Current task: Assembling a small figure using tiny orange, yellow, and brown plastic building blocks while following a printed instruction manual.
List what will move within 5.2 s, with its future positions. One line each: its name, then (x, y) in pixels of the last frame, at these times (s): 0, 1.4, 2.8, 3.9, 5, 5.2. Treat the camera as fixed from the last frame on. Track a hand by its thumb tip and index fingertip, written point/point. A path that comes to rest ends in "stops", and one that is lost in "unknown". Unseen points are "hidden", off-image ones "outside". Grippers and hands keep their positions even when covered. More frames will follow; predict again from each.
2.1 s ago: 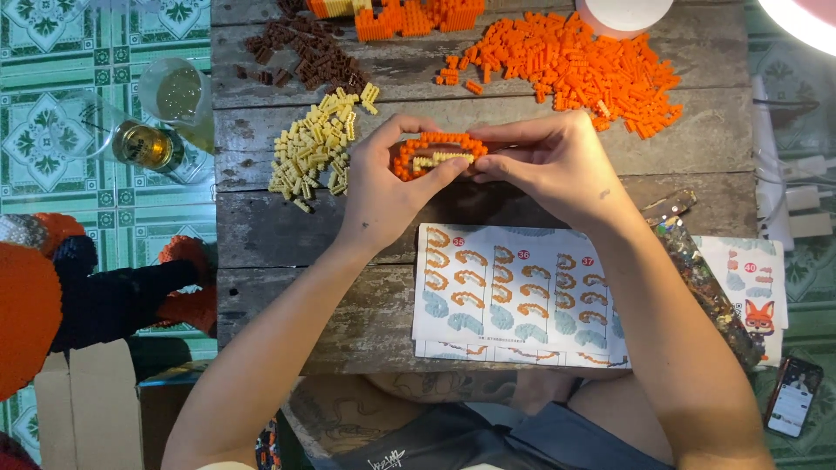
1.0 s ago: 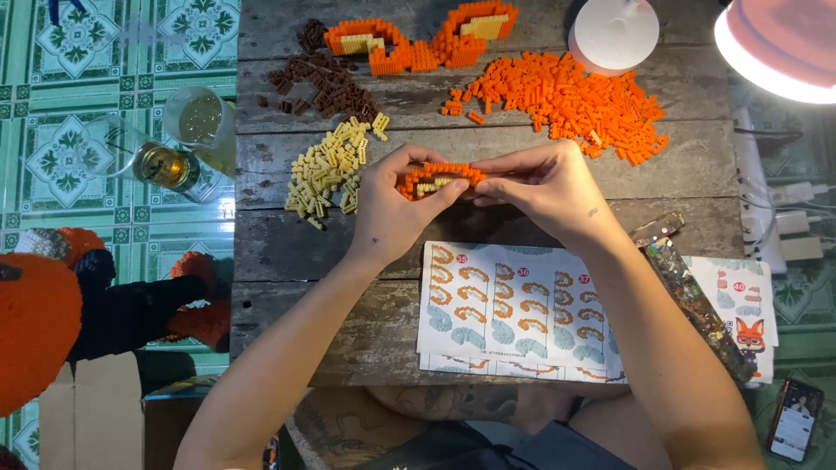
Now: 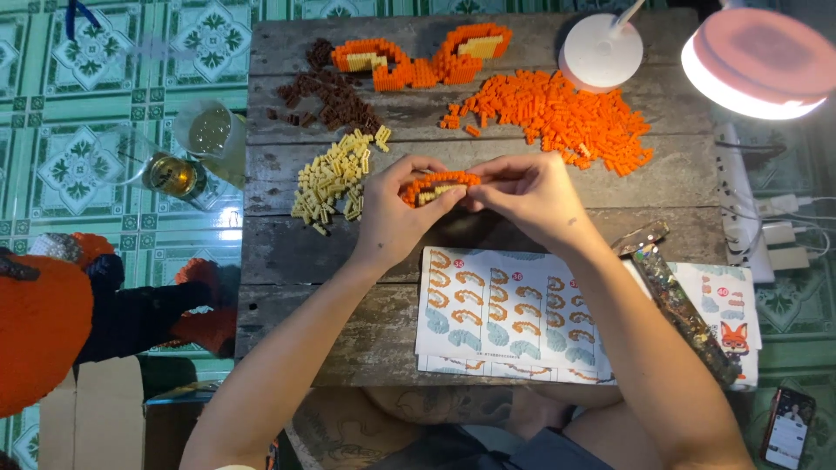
small orange and yellow block ear piece: (439, 187) (503, 117) (544, 292) (540, 292) (536, 291) (534, 291)
orange block fox ears assembly: (419, 68) (404, 66) (475, 294) (467, 297) stops
small hammer with patterned handle: (671, 295) (671, 295) (671, 295) (657, 288) (618, 326) (611, 326)
left hand: (465, 194)/(449, 174) (440, 100)/(435, 9) (522, 331)/(498, 267) (526, 331)/(510, 279) (519, 326)/(508, 284) (518, 325)/(508, 285)
right hand: (467, 198)/(465, 176) (532, 127)/(539, 102) (578, 297)/(573, 276) (645, 310)/(672, 274) (625, 373)/(632, 314) (620, 369)/(624, 309)

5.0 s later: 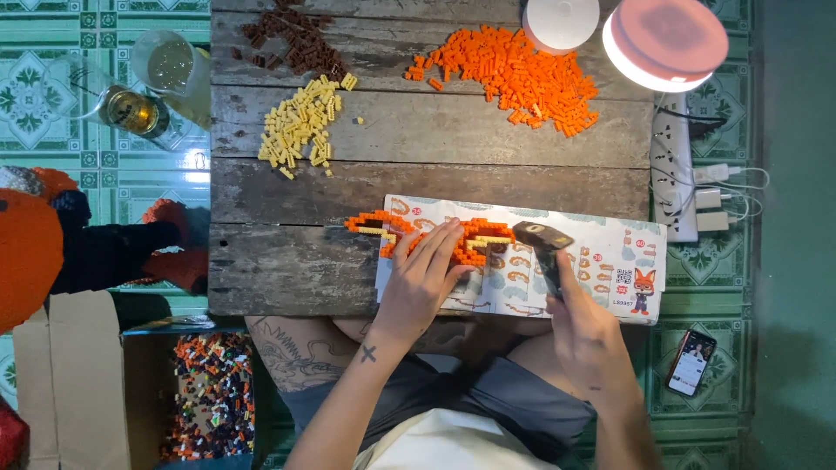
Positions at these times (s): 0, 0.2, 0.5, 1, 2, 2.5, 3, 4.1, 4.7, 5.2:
small hammer with patterned handle: (551, 268) (545, 268) (546, 268) (546, 257) (512, 261) (505, 259) (497, 268) (491, 279) (497, 286) (513, 292)
left hand: (470, 266)/(462, 229) (469, 265)/(462, 230) (469, 266)/(462, 230) (469, 266)/(462, 229) (467, 266)/(459, 228) (462, 264)/(457, 229) (463, 265)/(451, 231) (462, 262)/(449, 232) (454, 258)/(450, 230) (463, 263)/(450, 233)
right hand: (553, 306)/(564, 257) (549, 303)/(558, 253) (544, 306)/(562, 250) (545, 297)/(552, 249) (512, 297)/(514, 252) (510, 297)/(509, 249) (500, 304)/(497, 258) (502, 317)/(493, 279) (507, 323)/(503, 285) (513, 325)/(516, 293)

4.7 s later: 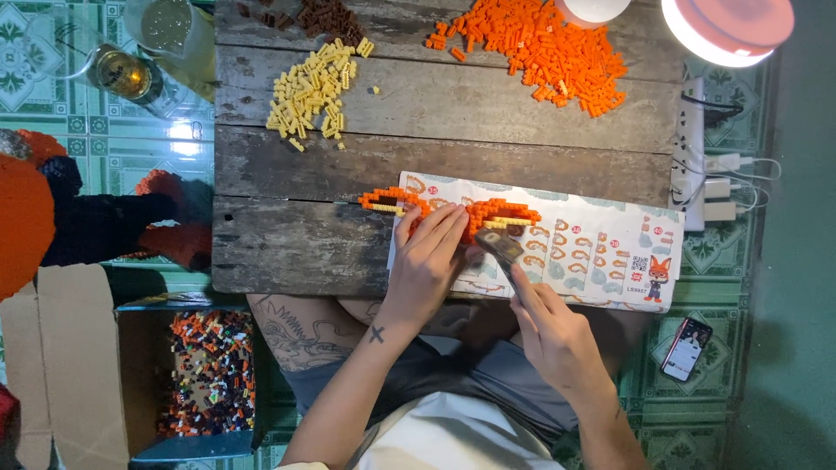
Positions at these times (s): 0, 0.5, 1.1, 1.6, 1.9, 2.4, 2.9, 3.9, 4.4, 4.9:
small hammer with patterned handle: (513, 272) (530, 278) (529, 274) (529, 258) (541, 256) (539, 257) (561, 261) (571, 263) (565, 263) (558, 250)
right hand: (521, 309)/(520, 271) (528, 312)/(535, 279) (533, 314)/(535, 270) (533, 302)/(531, 254) (543, 297)/(545, 249) (549, 296)/(549, 247) (557, 297)/(566, 254) (567, 308)/(581, 256) (568, 306)/(588, 263) (558, 295)/(575, 253)

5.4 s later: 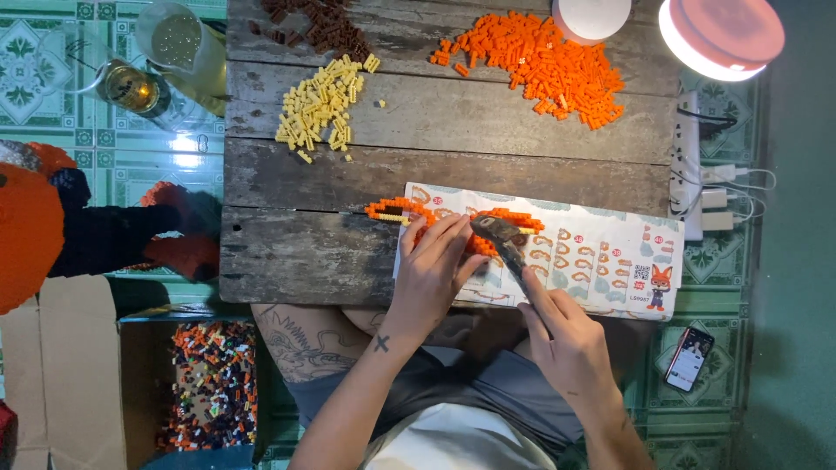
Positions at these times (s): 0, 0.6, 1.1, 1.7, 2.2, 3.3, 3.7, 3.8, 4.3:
small orange and yellow block ear piece: (512, 221) (492, 228) (500, 223) (507, 225) (509, 224) (516, 211) (542, 247) (550, 251) (568, 272)
orange block fox ears assembly: (444, 223) (444, 226) (445, 225) (445, 226) (446, 225) (465, 232) (484, 261) (491, 261) (503, 254)
small hammer with patterned handle: (517, 265) (534, 262) (544, 253) (576, 263) (578, 273) (589, 252) (591, 249) stops
left hand: (483, 257)/(468, 226) (481, 257)/(471, 225) (465, 252)/(469, 224) (480, 257)/(471, 226) (471, 260)/(471, 225) (481, 253)/(474, 211) (496, 285)/(491, 242) (492, 286)/(499, 244) (506, 316)/(477, 307)
right hand: (527, 307)/(527, 272) (539, 307)/(549, 272) (549, 300)/(559, 264) (571, 306)/(586, 275) (574, 317)/(591, 283) (603, 286)/(607, 254) (578, 293)/(602, 248) (589, 307)/(601, 240) (583, 294)/(572, 232)

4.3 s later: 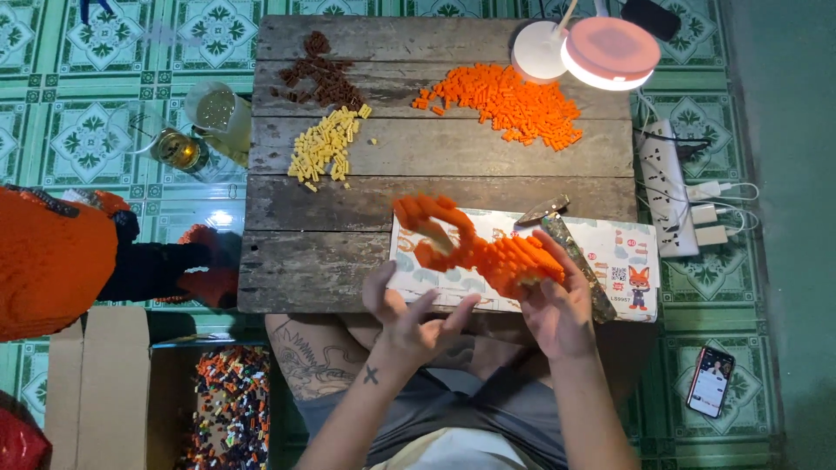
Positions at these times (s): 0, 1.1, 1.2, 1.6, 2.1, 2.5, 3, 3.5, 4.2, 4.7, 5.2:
small orange and yellow block ear piece: (538, 265) (506, 314) (502, 307) (497, 279) (496, 99) (476, 24) (487, 112) (487, 189) (487, 195) (490, 35) hidden
orange block fox ears assembly: (479, 253) (430, 290) (433, 283) (443, 260) (433, 107) (426, 44) (427, 134) (424, 210) (426, 213) (432, 45) (425, 51)
left hand: (475, 299)/(441, 281) (460, 325)/(459, 266) (461, 314)/(452, 269) (453, 282)/(454, 252) (445, 261)/(428, 223) (438, 257)/(429, 223) (418, 248)/(412, 217) (439, 256)/(426, 210) (462, 259)/(453, 207) (444, 261)/(447, 235) (387, 249)/(398, 219)
right hand: (549, 282)/(540, 232) (503, 336)/(517, 291) (504, 329)/(516, 282) (496, 294)/(497, 257) (497, 103)/(494, 82) (474, 32)/(474, 8) (491, 119)/(486, 98) (489, 196)/(484, 171) (489, 203)/(481, 178) (488, 49)/(493, 21) unknown

